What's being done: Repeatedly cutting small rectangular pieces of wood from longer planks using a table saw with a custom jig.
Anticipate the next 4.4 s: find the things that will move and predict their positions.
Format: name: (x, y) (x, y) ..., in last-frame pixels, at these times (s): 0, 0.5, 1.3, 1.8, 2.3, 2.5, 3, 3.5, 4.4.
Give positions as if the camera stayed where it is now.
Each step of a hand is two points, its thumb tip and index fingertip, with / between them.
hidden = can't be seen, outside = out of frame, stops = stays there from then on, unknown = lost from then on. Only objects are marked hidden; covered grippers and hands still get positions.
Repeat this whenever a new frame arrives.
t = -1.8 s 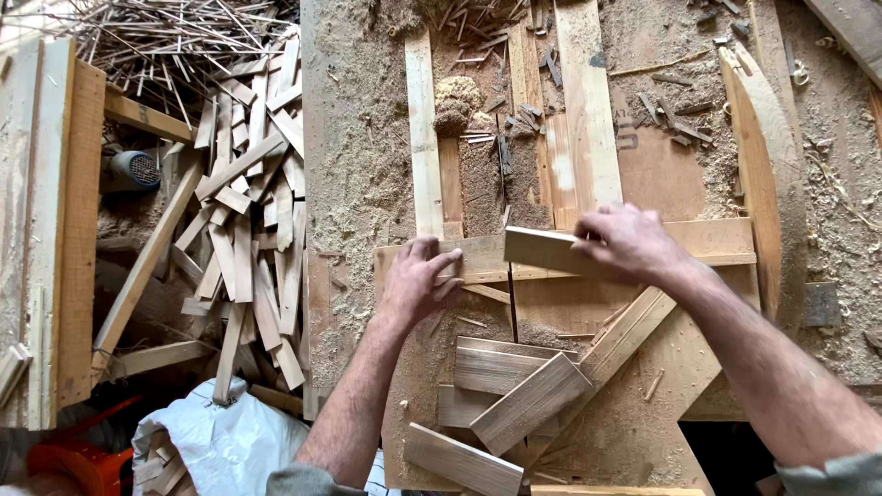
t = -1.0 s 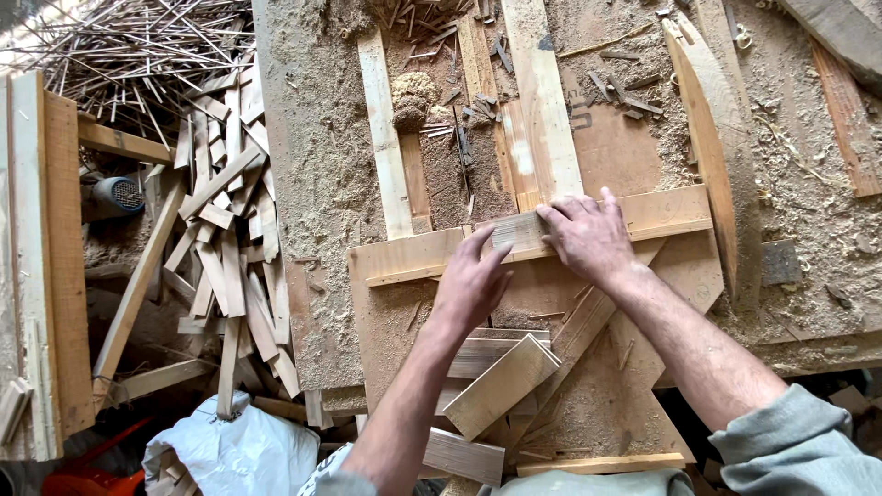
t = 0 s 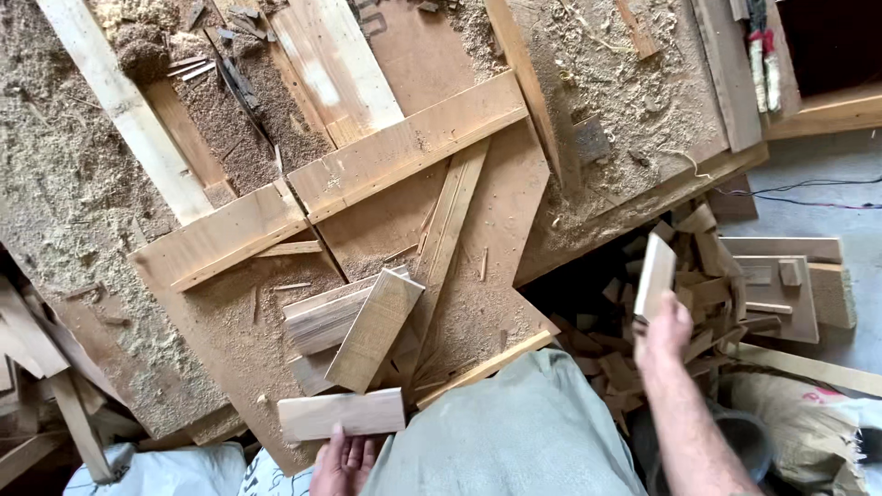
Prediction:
small pale wood rectangle: (340, 415) (348, 412) (319, 401) (327, 392) (298, 399) (307, 403) (296, 395) outside hidden
small striped wood rectangle: (331, 324) (331, 324) (340, 339) hidden hidden hidden hidden hidden hidden
small tan wood rectangle: (373, 332) (383, 311) (386, 342) (357, 322) (342, 296) (334, 300) (350, 364) (308, 467) hidden
left hand: (335, 427)/(340, 434) (361, 418)/(354, 411) (337, 403)/(325, 392) (309, 393)/(306, 381) (270, 383)/(275, 365) (261, 399)/(268, 373) (380, 378)/(271, 376) outside/(257, 493) outside
right hand: (667, 295)/(662, 297) (418, 300)/(398, 258) (395, 381)/(387, 341) (351, 361)/(350, 307) (319, 385)/(318, 305) (334, 377)/(328, 303) (358, 400)/(300, 338) outside (433, 491)/(410, 457)

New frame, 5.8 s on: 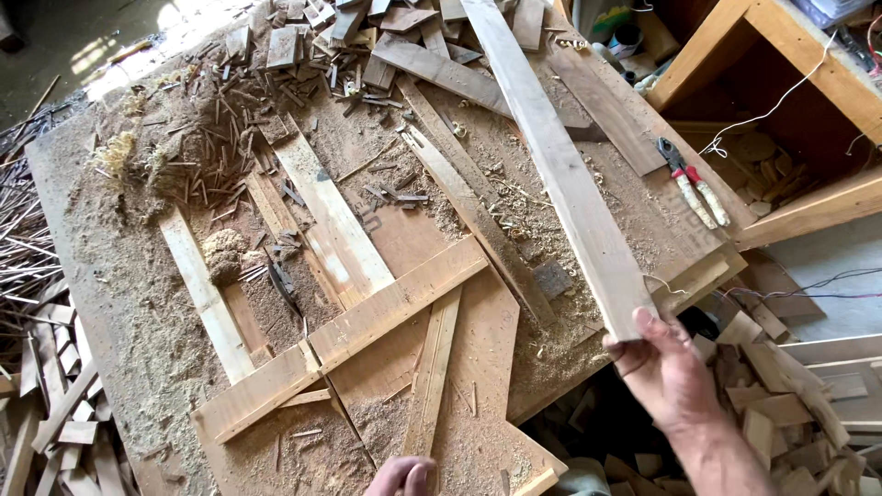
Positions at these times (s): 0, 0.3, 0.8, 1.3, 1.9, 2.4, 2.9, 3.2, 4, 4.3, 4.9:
wooden crosscut sled jig: (393, 400) (395, 411) (395, 411) (395, 411) (395, 411) (395, 411) (395, 411) (395, 411) (375, 363) (367, 339) (405, 421)
long gray-brown plank: (558, 158) (507, 204) (593, 205) (534, 344) (295, 477) outside (136, 473) (130, 476) (111, 427) (104, 404) (130, 484)
left hand: (423, 462)/(434, 461) (470, 318)/(483, 282) (465, 421)/(461, 370) (460, 454)/(429, 372) outside/(259, 466) outside/(133, 473) (170, 484)/(150, 445) (297, 422)/(275, 370) (291, 367)/(282, 323) (282, 342)/(274, 303) (319, 407)/(309, 372)
right hand: (641, 318)/(626, 296) (535, 433)/(527, 380) (599, 272)/(564, 289) (463, 401)/(441, 425) (506, 337)/(503, 320) (341, 349)/(344, 346) (332, 357)/(339, 353) (331, 357)/(339, 353) (370, 302)/(361, 292) (362, 279)/(355, 271) (355, 319)/(340, 296)

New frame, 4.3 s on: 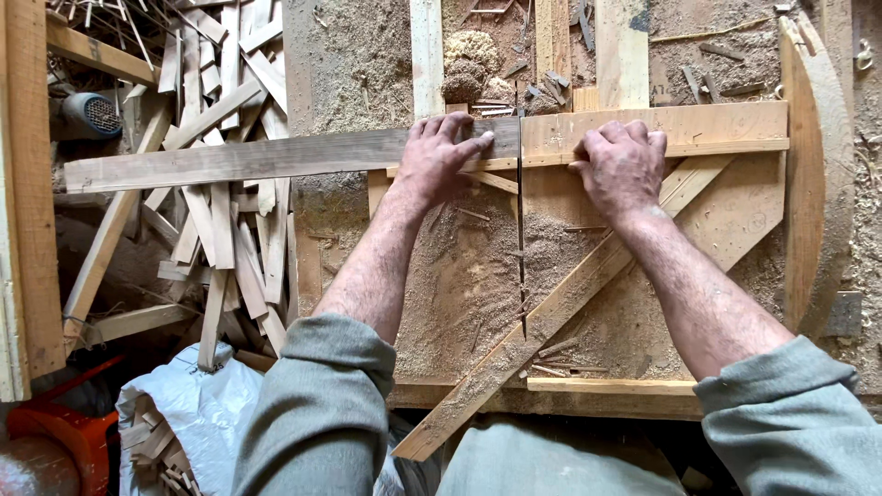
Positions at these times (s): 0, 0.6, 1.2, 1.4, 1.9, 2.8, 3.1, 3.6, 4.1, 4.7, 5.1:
wooden crosscut sled jig: (568, 237) (563, 336) (560, 335) (560, 335) (559, 317) (564, 316) (566, 356) (566, 356) (563, 338) (565, 239) (564, 346)
long gray-brown plank: (296, 157) (303, 247) (390, 244) (395, 245) (377, 231) (336, 226) (358, 262) (436, 252) (429, 245) (437, 146) (383, 253)
small gray-brown wood rectangle: hidden hidden hidden hidden hidden (564, 219) (529, 403) (513, 457) stops
left hand: (469, 188)/(488, 142) (481, 273)/(490, 236) (596, 263)/(604, 235) (591, 259)/(590, 236) (438, 260)/(451, 224) (444, 248)/(457, 220) (483, 282)/(484, 258) (573, 273)/(572, 256) (442, 280)/(456, 237) (443, 181)/(456, 142) (452, 283)/(462, 244)
right hand: (582, 166)/(586, 154) (582, 213)/(582, 178) (720, 307)/(729, 274) (600, 291)/(593, 209) (576, 248)/(567, 206) (585, 218)/(589, 185) (553, 376)/(550, 363) (621, 310)/(630, 281) (573, 267)/(564, 227) (576, 161)/(565, 121) (584, 236)/(590, 225)

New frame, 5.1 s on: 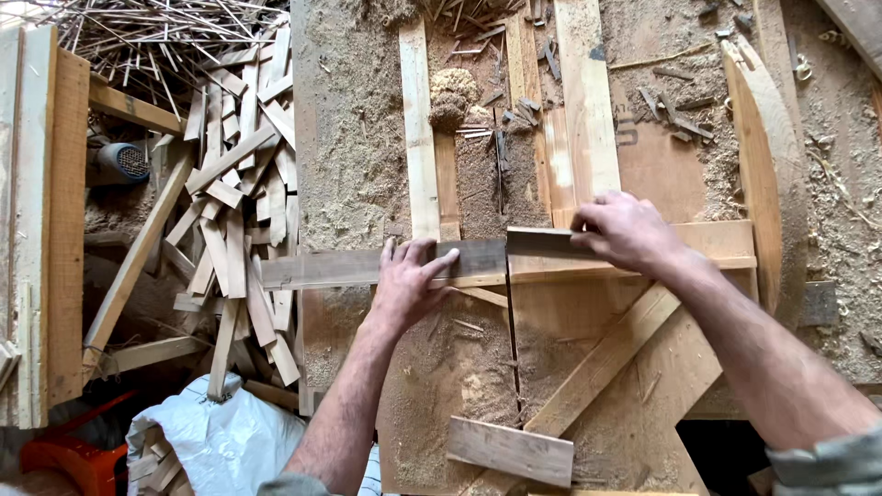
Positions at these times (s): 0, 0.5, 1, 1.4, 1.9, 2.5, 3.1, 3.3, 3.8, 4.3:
wooden crosscut sled jig: (558, 347) (558, 347) (558, 347) (549, 277) (552, 271) (557, 345) (557, 345) (551, 333) (547, 253) (550, 346)
long gray-brown plank: (383, 266) (477, 259) (473, 260) (467, 196) (428, 191) (512, 249) (526, 251) (517, 239) (511, 161) (475, 255)
small gray wood rectangle: (554, 244) (511, 395) stops
small gray-brown wood rectangle: hidden hidden hidden hidden (542, 178) (535, 412) stops
left hand: (449, 293)/(457, 255) (556, 279)/(562, 249) (518, 289)/(520, 253) (440, 235)/(449, 197) (442, 225)/(449, 191) (533, 275)/(535, 250) (520, 287)/(523, 252) (462, 283)/(466, 249) (456, 210)/(463, 177) (471, 286)/(460, 266)
right hand: (573, 244)/(578, 233) (608, 361)/(608, 354) (571, 288)/(561, 243) (566, 219)/(557, 174) (560, 192)/(559, 160) (584, 377)/(580, 363) (563, 280)/(548, 233) (562, 266)/(547, 227) (554, 189)/(538, 150) (561, 273)/(562, 261)

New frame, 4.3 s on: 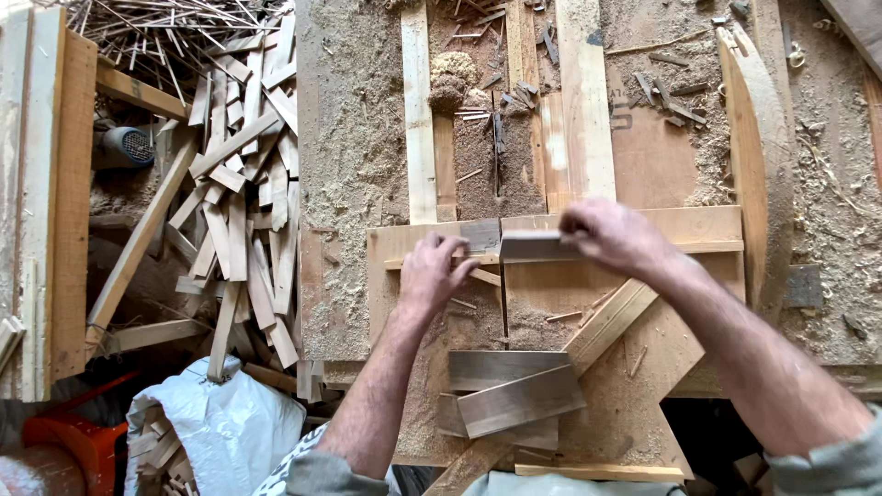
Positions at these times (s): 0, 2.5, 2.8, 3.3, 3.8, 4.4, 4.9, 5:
small light gray wood rectangle: (549, 245) (539, 407) stops
plank with pointed end: (857, 30) (848, 181) (698, 152) (481, 277) (468, 313) (358, 244) (378, 244) (381, 244)
dark brown plank: hidden (801, 224) (833, 254) stops
left hand: (472, 265)/(462, 246) (522, 406)/(524, 387) (659, 360)/(639, 301) (489, 301)/(498, 275) (461, 345)/(484, 323) (397, 231)/(389, 228) (409, 237)/(410, 223) (412, 235)/(413, 222)
right hand: (560, 253)/(561, 241) (855, 294)/outside (744, 375)/(712, 328) (658, 242)/(665, 183) (561, 203)/(552, 146) (514, 245)/(512, 235) (518, 249)/(518, 239) (529, 248)/(528, 240)

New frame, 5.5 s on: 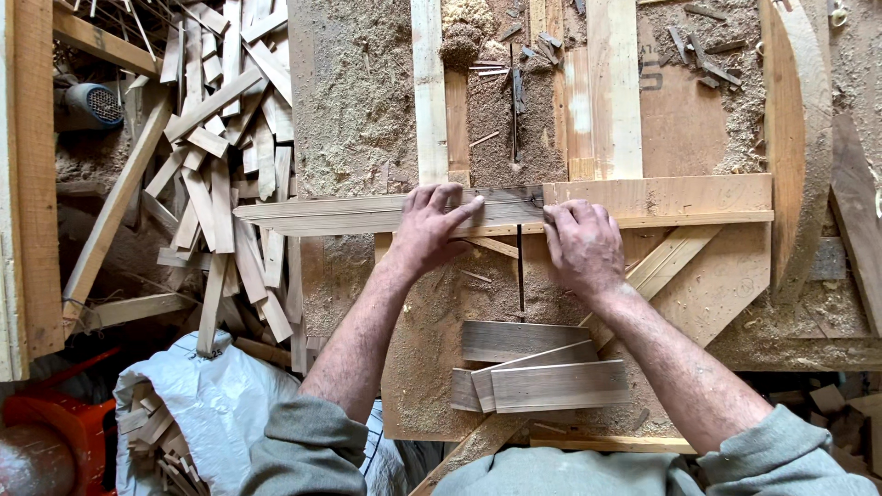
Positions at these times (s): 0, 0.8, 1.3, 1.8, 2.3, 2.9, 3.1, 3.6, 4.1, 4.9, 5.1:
wooden crosscut sled jig: (569, 300) (567, 214) (563, 264) (569, 301) (569, 301) (565, 238) (566, 203) (569, 295) stops
plank with pointed end: (393, 214) (394, 132) (388, 179) (433, 211) (483, 210) (479, 150) (477, 118) (418, 198) (459, 230) (525, 210) (534, 210)
small grooved wood rectangle: hidden hidden hidden hidden hidden hidden hidden (560, 188) (528, 372) stops
left hand: (464, 251)/(480, 202) (460, 169)/(481, 124) (459, 213)/(480, 169) (530, 237)/(538, 199) (583, 215)/(589, 204) (448, 190)/(462, 149) (446, 158)/(459, 123) (443, 223)/(452, 182) (477, 248)/(496, 230) (579, 228)/(577, 215) (530, 256)/(525, 218)
right hand: (548, 228)/(549, 212) (573, 150)/(577, 134) (564, 176)/(571, 172) outside (603, 253)/(596, 178) (583, 175)/(570, 129) (581, 143)/(568, 96) (585, 186)/(587, 169) (603, 339)/(599, 330) (574, 255)/(570, 182) (577, 239)/(566, 192)

